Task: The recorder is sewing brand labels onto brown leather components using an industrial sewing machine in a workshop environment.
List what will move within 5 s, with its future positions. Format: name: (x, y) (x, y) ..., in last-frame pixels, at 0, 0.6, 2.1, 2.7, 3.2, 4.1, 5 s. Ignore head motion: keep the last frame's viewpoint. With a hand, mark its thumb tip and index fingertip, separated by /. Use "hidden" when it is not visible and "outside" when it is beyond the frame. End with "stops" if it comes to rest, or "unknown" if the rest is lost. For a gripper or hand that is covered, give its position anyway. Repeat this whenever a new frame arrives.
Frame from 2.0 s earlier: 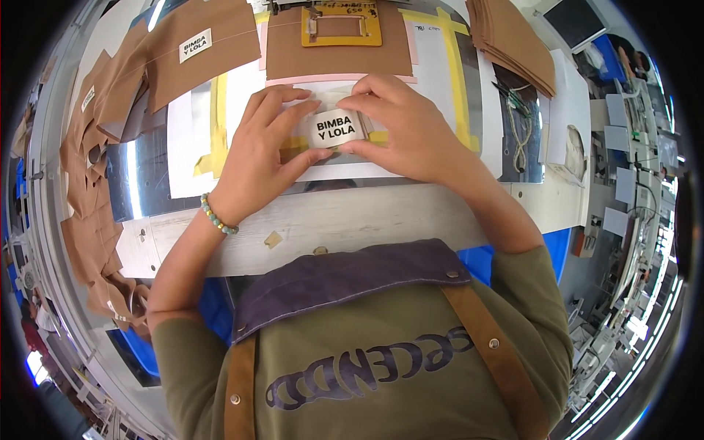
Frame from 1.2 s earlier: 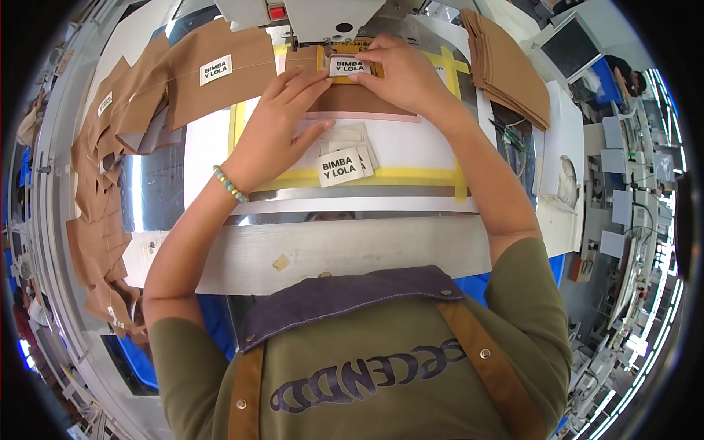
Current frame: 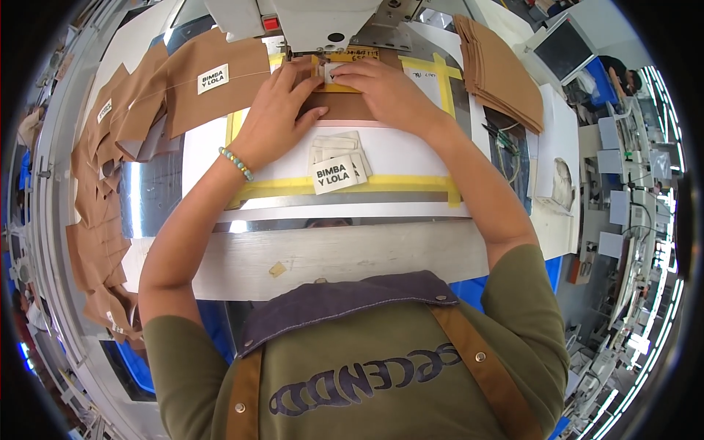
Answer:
white BIMBA Y LOLA label: (340, 73) (341, 74) (346, 59) (314, 73) (316, 74) (309, 61) (309, 61)
brown leather panel: (341, 90) (340, 91) (345, 72) (315, 90) (316, 93) (314, 76) (342, 86)
left hand: (320, 109)/(319, 78) (306, 110)/(308, 71) (308, 102)/(316, 66) (312, 105)/(319, 80) (312, 104)/(319, 81) (270, 97)/(269, 60) (288, 101)/(296, 84)
right hand: (361, 90)/(338, 82) (366, 87)/(339, 81) (443, 46)/(437, 36) (444, 47)/(436, 38) (444, 48)/(436, 40) (378, 88)/(370, 70) (380, 117)/(396, 92)

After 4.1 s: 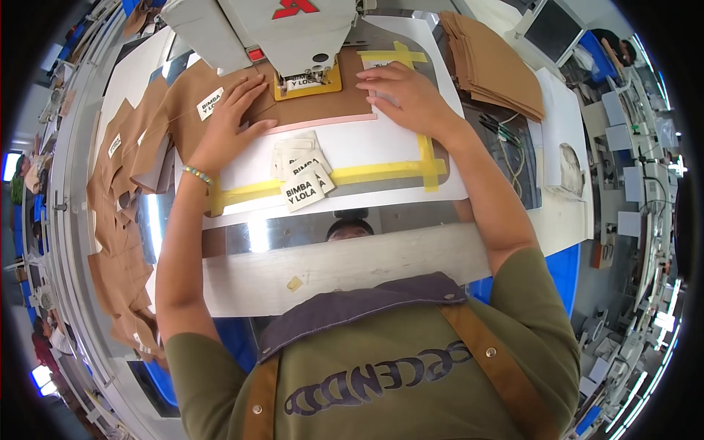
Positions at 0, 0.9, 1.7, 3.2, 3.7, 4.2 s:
white BIMBA Y LOLA label: (303, 80) (303, 80) (321, 107) (204, 121) stops
brown leather panel: (309, 95) (337, 101) (325, 117) (212, 116) stops
left hand: (270, 120)/(265, 84) (288, 122)/(293, 104) (267, 145)/(272, 132) (223, 154)/(235, 132) (255, 158)/(263, 142) (260, 161)/(266, 146)
right hand: (372, 98)/(362, 82) (379, 127)/(392, 100) (377, 133)/(373, 115) (481, 82)/(489, 75) (481, 83)/(488, 75) (488, 74)/(490, 73)

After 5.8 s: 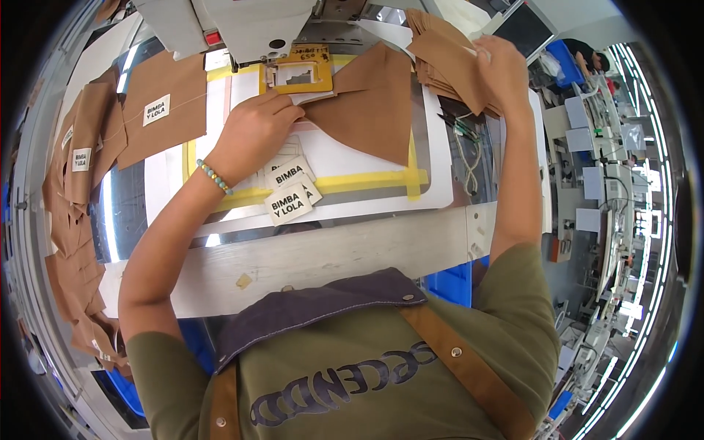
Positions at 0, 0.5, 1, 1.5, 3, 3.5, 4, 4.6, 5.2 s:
brown leather panel: (365, 106) (339, 107) (327, 102) (306, 100) (290, 102) (290, 102) (290, 102) (292, 94) (293, 96)
left hand: (292, 123)/(295, 115) (262, 125)/(267, 118) (253, 126)/(266, 112) (245, 127)/(242, 117) (98, 134)/(112, 107) unknown
right hand: (476, 53)/(474, 43) (360, 128)/(360, 112) (335, 100)/(340, 67) (341, 89)/(333, 62) (400, 120)/(393, 91) (376, 134)/(367, 106) (360, 147)/(353, 114) (355, 146)/(348, 107) (353, 151)/(346, 118)

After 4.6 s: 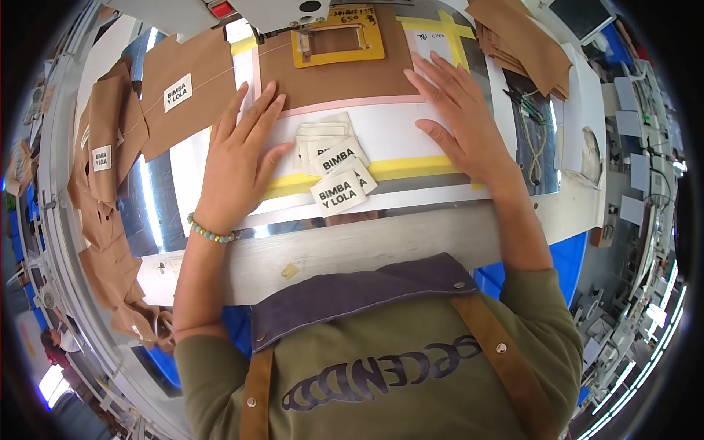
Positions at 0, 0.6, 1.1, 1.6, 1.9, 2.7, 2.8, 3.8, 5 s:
white BIMBA Y LOLA label: (338, 192) (338, 192) (338, 192) (338, 192) (340, 165) (344, 128) (345, 88) (335, 46) (328, 48)
left hand: (285, 145)/(281, 98) (280, 144)/(276, 102) (270, 139)/(270, 99) (335, 218)/(322, 139) (338, 190)/(340, 117) (331, 150)/(326, 89) (315, 121)/(307, 63) (326, 99)/(321, 49) (303, 93)/(294, 51)
right hand: (414, 125)/(404, 79) (412, 130)/(402, 91) (410, 127)/(401, 90) (357, 207)/(330, 151) (360, 180)/(344, 129) (363, 140)/(353, 112) (360, 99)/(355, 78) (369, 93)/(359, 57) (337, 85)/(324, 56)

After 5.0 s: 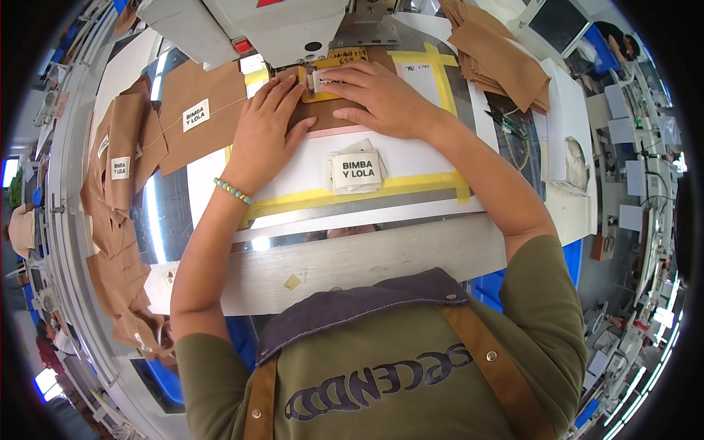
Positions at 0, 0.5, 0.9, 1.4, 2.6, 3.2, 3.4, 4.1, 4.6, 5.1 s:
brown leather panel: (333, 95) (335, 94) (333, 90) (331, 76) (308, 95) (308, 96) (308, 85) (303, 84) (328, 87) (269, 100)
white BIMBA Y LOLA label: (329, 80) (332, 82) (330, 77) (326, 64) (300, 83) (300, 83) (301, 75) (295, 72) (295, 72) (268, 98)
left hand: (307, 120)/(300, 82) (303, 125)/(297, 87) (286, 133)/(284, 99) (274, 132)/(274, 98) (296, 117)/(306, 88) (295, 115)/(308, 88) (298, 106)/(309, 80) (256, 119)/(250, 78) (267, 107)/(273, 87) (216, 144)/(221, 128)
right hand: (337, 113)/(325, 87) (340, 112)/(326, 87) (339, 105)/(327, 83) (338, 93)/(328, 72) (451, 39)/(443, 32) (447, 41)/(440, 34) (445, 43)/(438, 36) (377, 96)/(362, 80) (378, 113)/(378, 85) (413, 112)/(416, 92)

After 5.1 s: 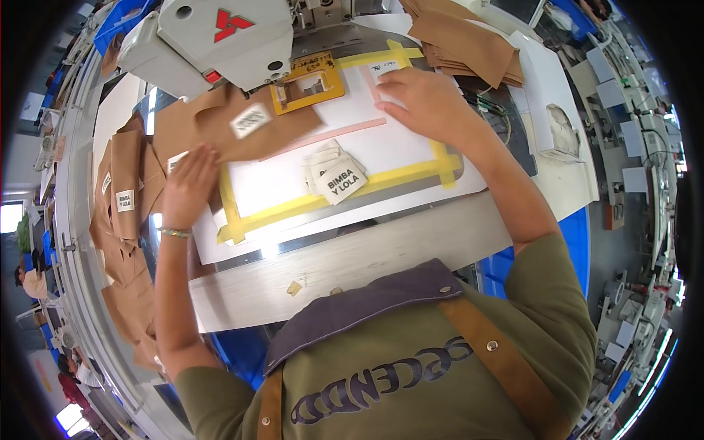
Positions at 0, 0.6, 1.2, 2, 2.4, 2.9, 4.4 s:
brown leather panel: (251, 121) (187, 133) stops
white BIMBA Y LOLA label: (250, 120) (186, 135) stops
brown leather panel: (464, 45) (474, 42) (428, 58) (383, 110) (343, 104) (320, 91) (282, 110)
left hand: (208, 169)/(211, 154) (169, 168)/(173, 140) (359, 160)/(317, 77) (323, 117)/(337, 116) (290, 120)/(301, 114) (288, 147)/(298, 125) (273, 177)/(266, 139)
right hand: (384, 109)/(385, 89) (422, 36)/(424, 17) outside (375, 135)/(358, 90) (376, 170)/(364, 133) (378, 114)/(355, 102) (363, 155)/(348, 110)

